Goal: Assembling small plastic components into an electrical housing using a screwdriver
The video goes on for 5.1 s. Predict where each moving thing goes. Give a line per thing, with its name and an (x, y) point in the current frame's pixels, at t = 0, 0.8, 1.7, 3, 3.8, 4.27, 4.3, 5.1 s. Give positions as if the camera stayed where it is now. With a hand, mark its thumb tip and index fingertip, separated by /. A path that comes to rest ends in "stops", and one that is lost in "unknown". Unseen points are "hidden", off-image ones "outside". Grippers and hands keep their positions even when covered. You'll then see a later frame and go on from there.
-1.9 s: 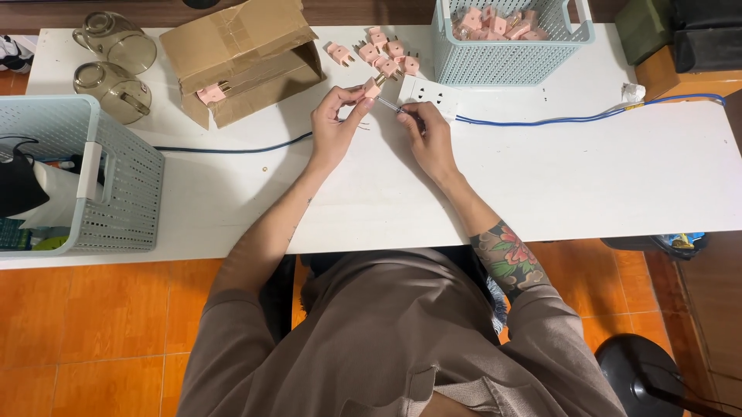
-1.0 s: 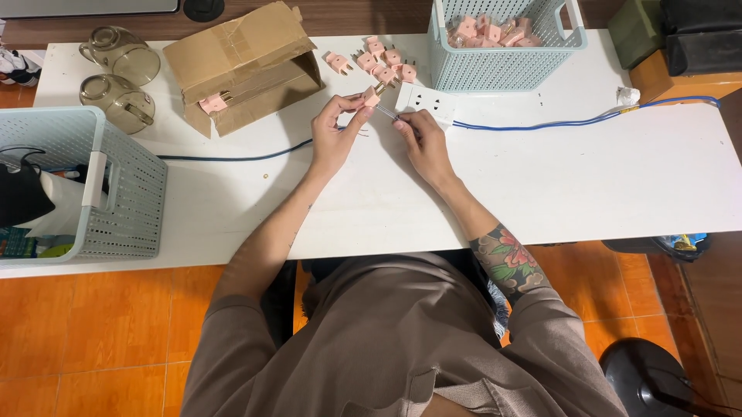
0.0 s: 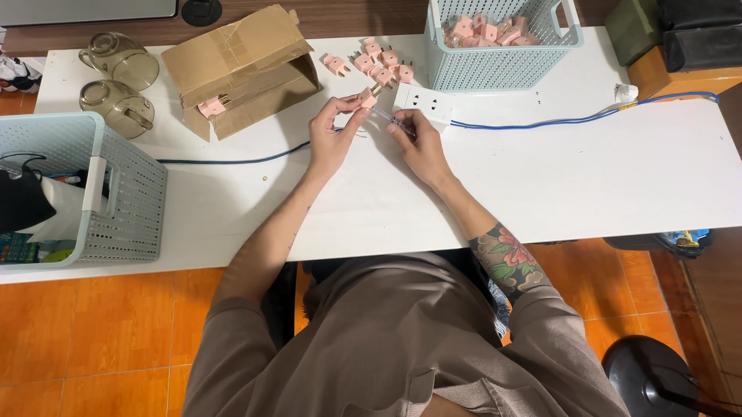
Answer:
pink two-pin plug: (368, 98) (369, 98) (364, 101) (369, 119) (269, 93) hidden hidden hidden
clear-handled tester screwdriver: (393, 120) (392, 119) (387, 123) (404, 146) stops
left hand: (370, 111)/(363, 106) (369, 111)/(361, 106) (361, 108)/(357, 106) (376, 127)/(380, 114) (304, 129)/(277, 113) (303, 137)/(277, 125) (303, 138)/(278, 125) (309, 130)/(287, 117)
right hand: (389, 127)/(396, 122) (394, 124)/(396, 123) (388, 129)/(387, 131) (397, 123)/(393, 111) (281, 102)/(277, 91) (258, 95)/(261, 94) (258, 95)/(261, 94) (340, 127)/(336, 121)

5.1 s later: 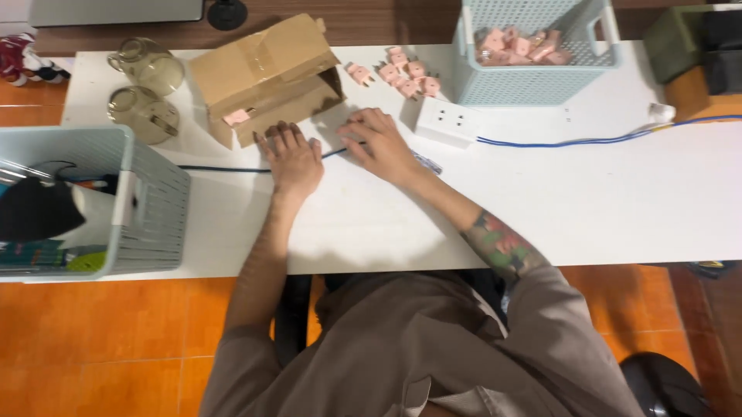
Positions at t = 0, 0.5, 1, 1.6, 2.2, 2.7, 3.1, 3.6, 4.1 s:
left hand: (314, 140)/(293, 127) (356, 112)/(325, 102) (367, 166)/(356, 150) (433, 382)/(437, 334) (381, 314)/(398, 308) (337, 300)/(351, 301) (379, 302)/(386, 303) (391, 265)/(391, 274) (385, 149)/(379, 131)
right hand: (345, 141)/(341, 134) (495, 206)/(489, 199) (483, 207)/(479, 203) (442, 208)/(438, 206) (445, 146)/(436, 146) (441, 150)/(433, 151) (440, 152)/(433, 151) (441, 147)/(433, 147) (426, 129)/(423, 126)

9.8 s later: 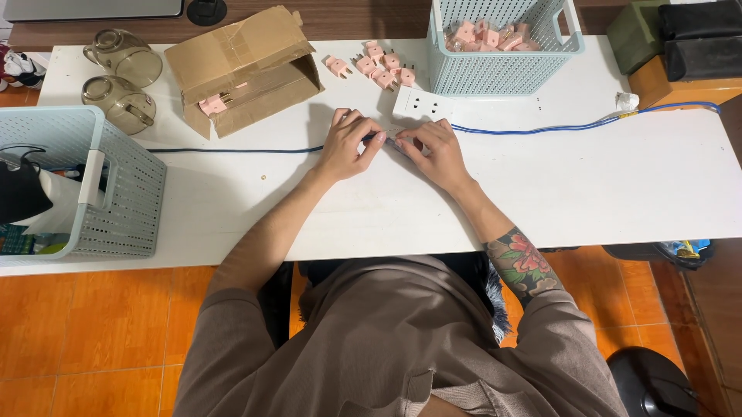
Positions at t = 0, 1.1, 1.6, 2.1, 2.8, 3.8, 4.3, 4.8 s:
clear-handled tester screwdriver: (392, 141) (392, 141) (392, 141) (392, 141) (392, 141) (406, 132) (429, 107) (437, 101)
left hand: (386, 135)/(380, 139) (386, 137)/(380, 140) (384, 133)/(378, 137) (385, 134)/(379, 138) (384, 135)/(377, 138) (361, 124)/(361, 125) (376, 88)/(401, 65) (385, 96)/(380, 77)
right hand: (396, 141)/(398, 137) (399, 139)/(397, 144) (395, 146)/(398, 139) (396, 141)/(398, 140) (397, 141)/(398, 143) (404, 142)/(418, 137) (430, 120)/(434, 118) (436, 117)/(441, 112)

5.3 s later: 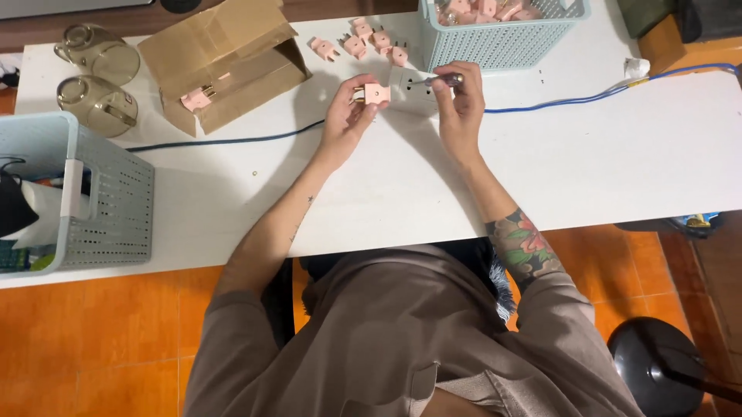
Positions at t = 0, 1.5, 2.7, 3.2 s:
clear-handled tester screwdriver: (438, 80) (434, 102) (420, 109) (411, 114)
pink two-pin plug: (374, 94) (387, 139) (385, 111) (383, 120)
left hand: (375, 104)/(373, 81) (389, 152)/(391, 134) (390, 121)/(395, 95) (398, 129)/(396, 104)
right hand: (437, 79)/(434, 73) (439, 103)/(452, 71) (426, 114)/(431, 84) (416, 116)/(413, 98)

